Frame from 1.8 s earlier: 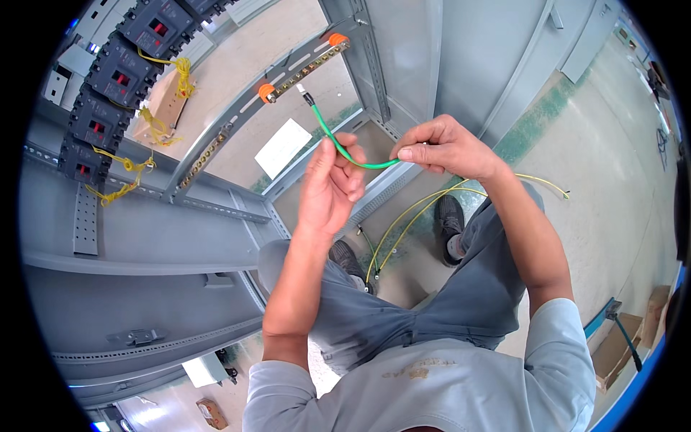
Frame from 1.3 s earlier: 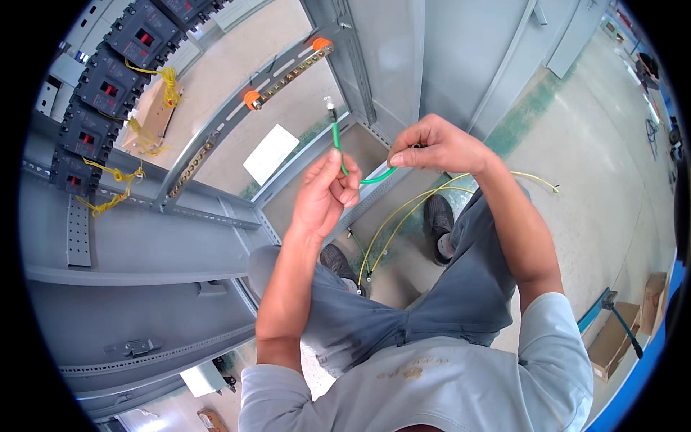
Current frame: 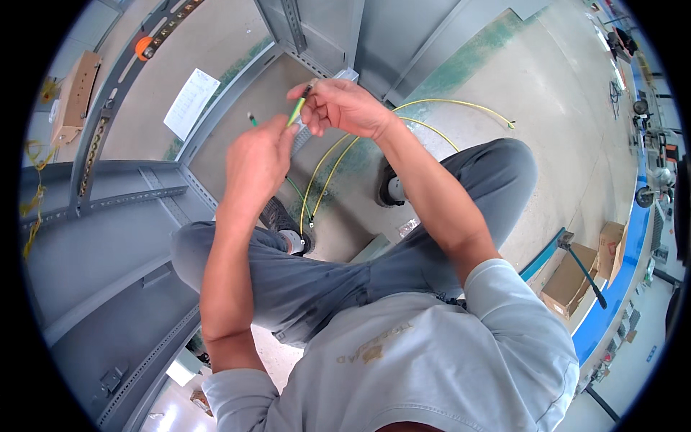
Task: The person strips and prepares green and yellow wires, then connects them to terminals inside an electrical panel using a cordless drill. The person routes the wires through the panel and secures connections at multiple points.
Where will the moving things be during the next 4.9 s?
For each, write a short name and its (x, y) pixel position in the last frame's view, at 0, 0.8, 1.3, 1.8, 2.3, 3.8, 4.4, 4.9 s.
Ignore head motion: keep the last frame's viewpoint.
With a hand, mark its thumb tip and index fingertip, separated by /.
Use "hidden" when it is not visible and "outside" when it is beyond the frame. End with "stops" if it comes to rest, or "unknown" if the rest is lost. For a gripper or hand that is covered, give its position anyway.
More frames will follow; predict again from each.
short green-yellow wire with lugs: (290, 120) (288, 145) (299, 154) (310, 117) (297, 152) (500, 174) (360, 277) (215, 324)
long green-yellow wire with lugs: (378, 119) (378, 119) (383, 124) (382, 83) (417, 84) (492, 136) (470, 141) (492, 172)
left hand: (294, 130)/(284, 128) (294, 151)/(289, 162) (302, 164)/(301, 172) (320, 116)/(313, 118) (319, 155)/(333, 167) (494, 179)/(481, 173) (362, 284)/(359, 278) (229, 341)/(222, 348)
right hand: (314, 84)/(298, 102) (362, 135)/(366, 141) (366, 130)/(370, 134) (430, 66)/(437, 60) (499, 87)/(501, 66) (526, 126)/(520, 130) (560, 110)/(556, 120) (617, 128)/(611, 136)

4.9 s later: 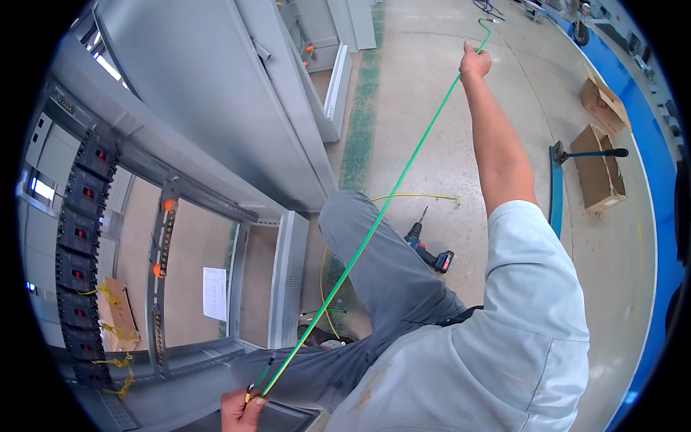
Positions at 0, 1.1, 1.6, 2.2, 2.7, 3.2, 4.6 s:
short green-yellow wire with lugs: (252, 392) (226, 368) (76, 359) hidden hidden hidden hidden
long green-yellow wire with lugs: (388, 202) (314, 133) hidden hidden (54, 197) (63, 186) (61, 154)
left hand: (263, 400)/(263, 408) (233, 366)/(237, 372) (102, 360)/(90, 352) (47, 282)/(47, 283) (33, 230)/(35, 224) unknown
right hand: (463, 41)/(470, 52) outside unknown

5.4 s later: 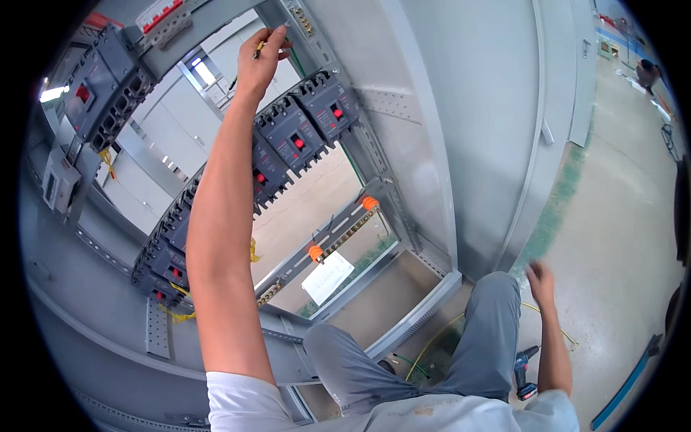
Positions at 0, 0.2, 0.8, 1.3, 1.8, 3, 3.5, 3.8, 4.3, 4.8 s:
short green-yellow wire with lugs: (258, 52) (264, 52) (250, 64) (239, 73) (243, 70) (273, 27) (275, 22) (280, 21) stops
long green-yellow wire with lugs: (297, 65) (305, 62) (321, 109) (335, 151) (333, 155) (338, 165) (339, 167) (330, 170) stops
blue and black cordless drill: (524, 370) (517, 372) (522, 358) (557, 315) (188, 336) (293, 65) (309, 58) (318, 53) (332, 50) (337, 50)
left hand: (283, 28)/(287, 37) (292, 28)/(296, 35) (231, 41)/(234, 40) (286, 26)/(288, 36) (294, 26)/(285, 34) (291, 18)/(284, 22) (288, 18)/(281, 20) (294, 11)/(288, 16) (298, 5)/(291, 13) (297, 5)/(290, 13)
right hand: (527, 278)/(530, 271) (527, 356)/(542, 348) (507, 363)/(524, 347) (561, 305)/(560, 307) (516, 151)/(484, 123) (326, 20)/(337, 24) (327, 21)/(334, 25) stops

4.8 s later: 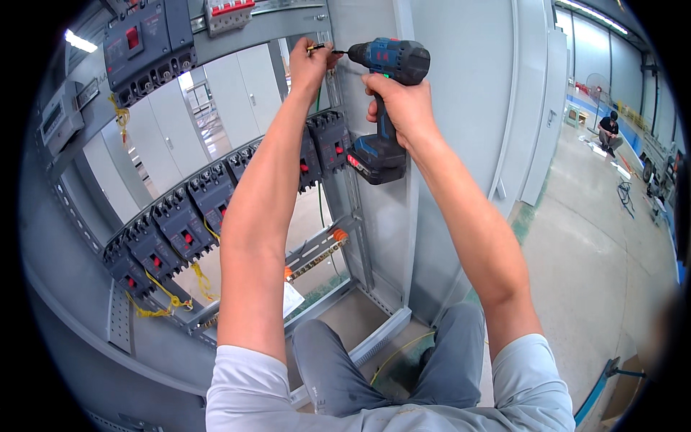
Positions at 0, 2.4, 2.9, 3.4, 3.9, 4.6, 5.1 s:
short green-yellow wire with lugs: (312, 49) hidden hidden hidden (279, 102) (297, 89) (295, 79)
long green-yellow wire with lugs: (320, 194) hidden hidden (311, 204) (310, 195) (301, 207) (293, 211)
blue and black cordless drill: (387, 104) (425, 345) (418, 373) (411, 375) stops
right hand: (367, 77)/(371, 79) (425, 354)/(413, 342) (413, 375)/(414, 370) (372, 360)/(376, 357) (374, 359)/(375, 360) (291, 127)/(293, 117) (291, 107)/(281, 104)

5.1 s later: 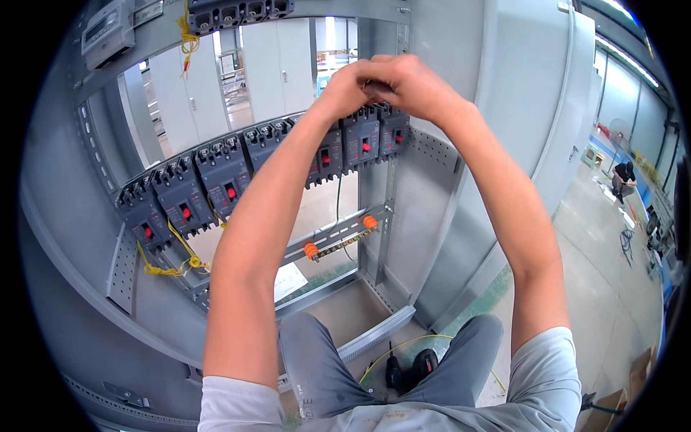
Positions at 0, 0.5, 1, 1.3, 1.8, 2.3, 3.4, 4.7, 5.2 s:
short green-yellow wire with lugs: (371, 61) (373, 51) (376, 40) (360, 62) (322, 48) (306, 55) (310, 62) (294, 63) (294, 61)
long green-yellow wire with lugs: (339, 189) (347, 185) (357, 179) (344, 184) (341, 186) (339, 185) (350, 186) stops
left hand: (378, 92)/(380, 75) (364, 75)/(366, 72) (370, 46)/(365, 39) (363, 39)/(364, 44) (385, 75)/(379, 68) (379, 77)/(370, 69) (374, 90)/(362, 80) (356, 76)/(351, 74) (353, 72)/(351, 73)
right hand: (372, 85)/(364, 80) (385, 71)/(373, 66) (406, 53)/(403, 50) (407, 54)/(408, 47) (395, 68)/(395, 72) (401, 78)/(402, 75) (386, 82)/(389, 79) (376, 76)/(379, 74) (373, 73)/(375, 66)

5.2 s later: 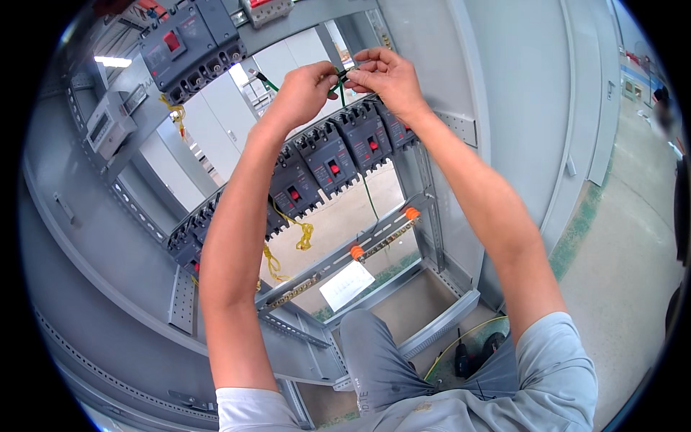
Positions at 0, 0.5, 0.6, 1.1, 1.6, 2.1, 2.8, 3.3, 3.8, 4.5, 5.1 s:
short green-yellow wire with lugs: (276, 89) (277, 89) (275, 87) (274, 79) (282, 62) (289, 55) (323, 26) (327, 19) (309, 32) (322, 34) (324, 31)
long green-yellow wire with lugs: (366, 186) (363, 186) (363, 187) (360, 185) (361, 182) (365, 179) (405, 163) (425, 154) (405, 157) stops
blue and black cordless drill: (469, 361) (469, 361) (469, 361) (469, 361) (469, 361) (469, 361) (469, 361) (481, 362) (473, 364) (516, 116) (453, 81)
left hand: (335, 78)/(336, 78) (337, 86)/(333, 84) (337, 88)/(331, 80) (323, 84)/(328, 75) (344, 81)/(342, 75) (356, 69)/(348, 66) (390, 35)/(379, 30) (389, 21)/(378, 19) (370, 32)/(360, 30) (379, 33)/(374, 31) (380, 32)/(375, 32)
right hand: (353, 71)/(355, 63) (349, 77)/(351, 74) (348, 77)/(349, 73) (344, 77)/(348, 73) (357, 73)/(355, 72) (377, 71)/(371, 66) (487, 364)/(492, 350) (488, 355)/(497, 339) (472, 370)/(474, 363) (490, 112)/(484, 104) (428, 66)/(435, 69)

